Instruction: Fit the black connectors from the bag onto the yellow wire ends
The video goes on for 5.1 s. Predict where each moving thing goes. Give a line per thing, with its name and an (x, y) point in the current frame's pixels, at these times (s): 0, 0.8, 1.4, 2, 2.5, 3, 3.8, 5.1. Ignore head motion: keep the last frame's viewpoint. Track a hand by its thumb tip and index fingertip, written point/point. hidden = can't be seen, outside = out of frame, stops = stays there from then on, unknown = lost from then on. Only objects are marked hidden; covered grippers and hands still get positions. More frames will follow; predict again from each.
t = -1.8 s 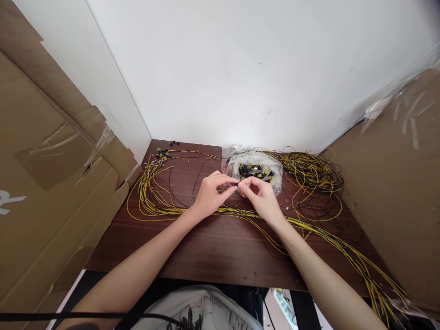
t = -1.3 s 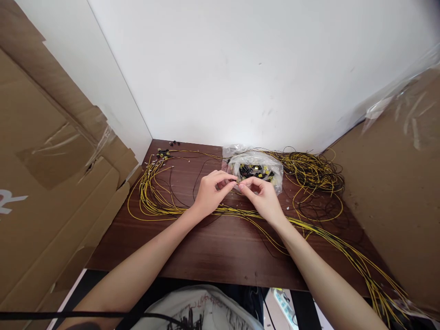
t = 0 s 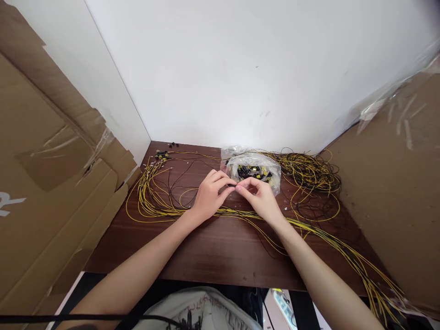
yellow and black wire pair: (236, 186) (238, 184) (238, 187) (238, 185) (238, 187) (243, 182) (247, 179) (240, 184)
right hand: (237, 187)/(237, 189) (243, 183)/(242, 187) (240, 188)/(240, 192) (248, 178)/(240, 194) (239, 188)/(233, 195) (253, 179)/(249, 185) (272, 168)/(274, 173) (244, 183)/(241, 184)

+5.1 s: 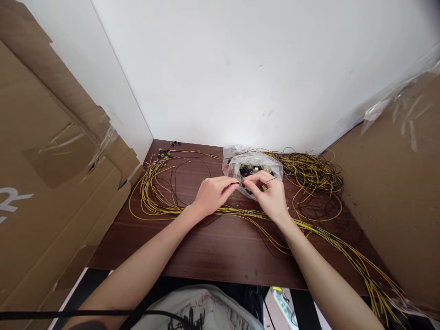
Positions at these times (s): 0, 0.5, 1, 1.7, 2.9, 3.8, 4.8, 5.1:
yellow and black wire pair: (243, 182) (245, 179) (246, 178) (243, 178) (253, 177) (239, 185) (231, 178) (232, 177)
left hand: (237, 186)/(239, 184) (237, 185)/(239, 184) (237, 183)/(239, 185) (234, 183)/(237, 181) (233, 183)/(236, 182) (232, 184)/(237, 183) (234, 175)/(235, 176) (235, 177)/(234, 177)
right hand: (246, 182)/(244, 183) (253, 176)/(250, 178) (256, 175)/(254, 175) (252, 179)/(249, 176) (273, 169)/(278, 169) (244, 180)/(241, 177) (239, 185)/(237, 185) (238, 185)/(236, 184)

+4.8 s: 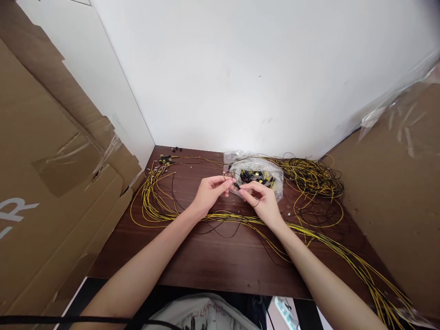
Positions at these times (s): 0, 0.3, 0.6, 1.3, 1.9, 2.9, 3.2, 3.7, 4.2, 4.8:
small black connector: (236, 186) (236, 186) (238, 186) (240, 185) (239, 187) (238, 189) (240, 187) (239, 189) (225, 173) (235, 192)
yellow and black wire pair: (232, 184) (233, 184) (232, 182) (232, 181) (238, 186) (238, 188) (239, 190) (239, 191) (245, 181) (234, 185)
left hand: (235, 181)/(236, 182) (236, 184)/(235, 183) (232, 178)/(231, 179) (226, 176)/(224, 174) (239, 189)/(239, 186) (238, 187)/(239, 187) (240, 192)/(239, 186) (238, 190)/(241, 185) (214, 169)/(210, 164) (234, 184)/(229, 181)
right hand: (241, 191)/(238, 191) (240, 191)/(238, 190) (241, 191)/(239, 190) (243, 190)/(243, 191) (242, 189)/(239, 188) (242, 189)/(242, 186) (242, 190)/(242, 186) (244, 189)/(241, 186) (281, 176)/(284, 170) (245, 196)/(237, 193)

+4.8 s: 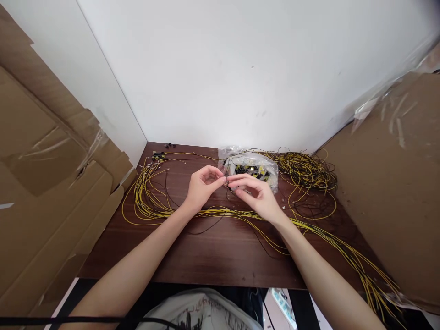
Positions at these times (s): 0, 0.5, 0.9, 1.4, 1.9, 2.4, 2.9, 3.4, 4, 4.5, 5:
small black connector: (228, 187) (228, 183) (227, 184) (231, 185) (233, 186) (228, 186) (229, 185) (231, 180) (228, 177) (228, 178) (225, 170)
yellow and black wire pair: (228, 181) (229, 178) (229, 178) (233, 181) (234, 181) (233, 182) (237, 184) (238, 179) (241, 183) (243, 182) (235, 183)
left hand: (227, 180)/(223, 177) (225, 179)/(228, 174) (224, 176)/(226, 174) (230, 181)/(232, 179) (235, 191)/(237, 182) (229, 189)/(234, 183) (230, 188)/(235, 188) (231, 182)/(234, 182) (230, 179)/(232, 180) (230, 180)/(232, 181) (223, 173)/(224, 172)
right hand: (238, 191)/(230, 188) (239, 185)/(234, 175) (238, 182)/(234, 174) (239, 184)/(241, 176) (239, 183)/(232, 181) (241, 182)/(232, 183) (250, 175)/(240, 177) (247, 179)/(244, 173) (259, 171)/(255, 167) (266, 167)/(262, 163) (253, 176)/(258, 164)

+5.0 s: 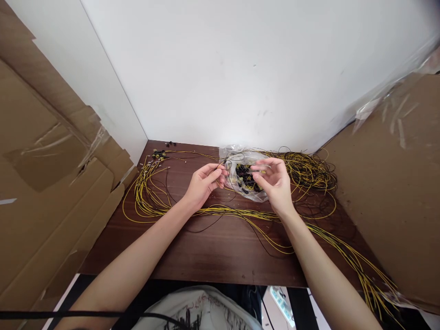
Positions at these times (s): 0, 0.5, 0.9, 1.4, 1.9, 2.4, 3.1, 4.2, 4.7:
small black connector: (225, 169) (213, 162) (212, 163) (202, 160) (203, 159) (217, 168) (229, 175) (217, 163) (222, 167)
yellow and black wire pair: (236, 182) (225, 181) (231, 173) (227, 172) (233, 172) (226, 178) (229, 186) (232, 172) (236, 174)
left hand: (224, 171)/(224, 170) (213, 163)/(214, 160) (216, 167)/(214, 159) (208, 165)/(202, 157) (207, 164)/(199, 157) (220, 172)/(215, 165) (229, 181)/(231, 173) (218, 166)/(217, 162) (221, 169)/(222, 166)
right hand: (253, 175)/(259, 163) (239, 186)/(238, 187) (252, 175)/(250, 178) (252, 177)/(257, 185) (268, 171)/(267, 173) (237, 184)/(233, 184) (235, 186)/(233, 188) (249, 177)/(249, 176) (257, 173)/(253, 173)

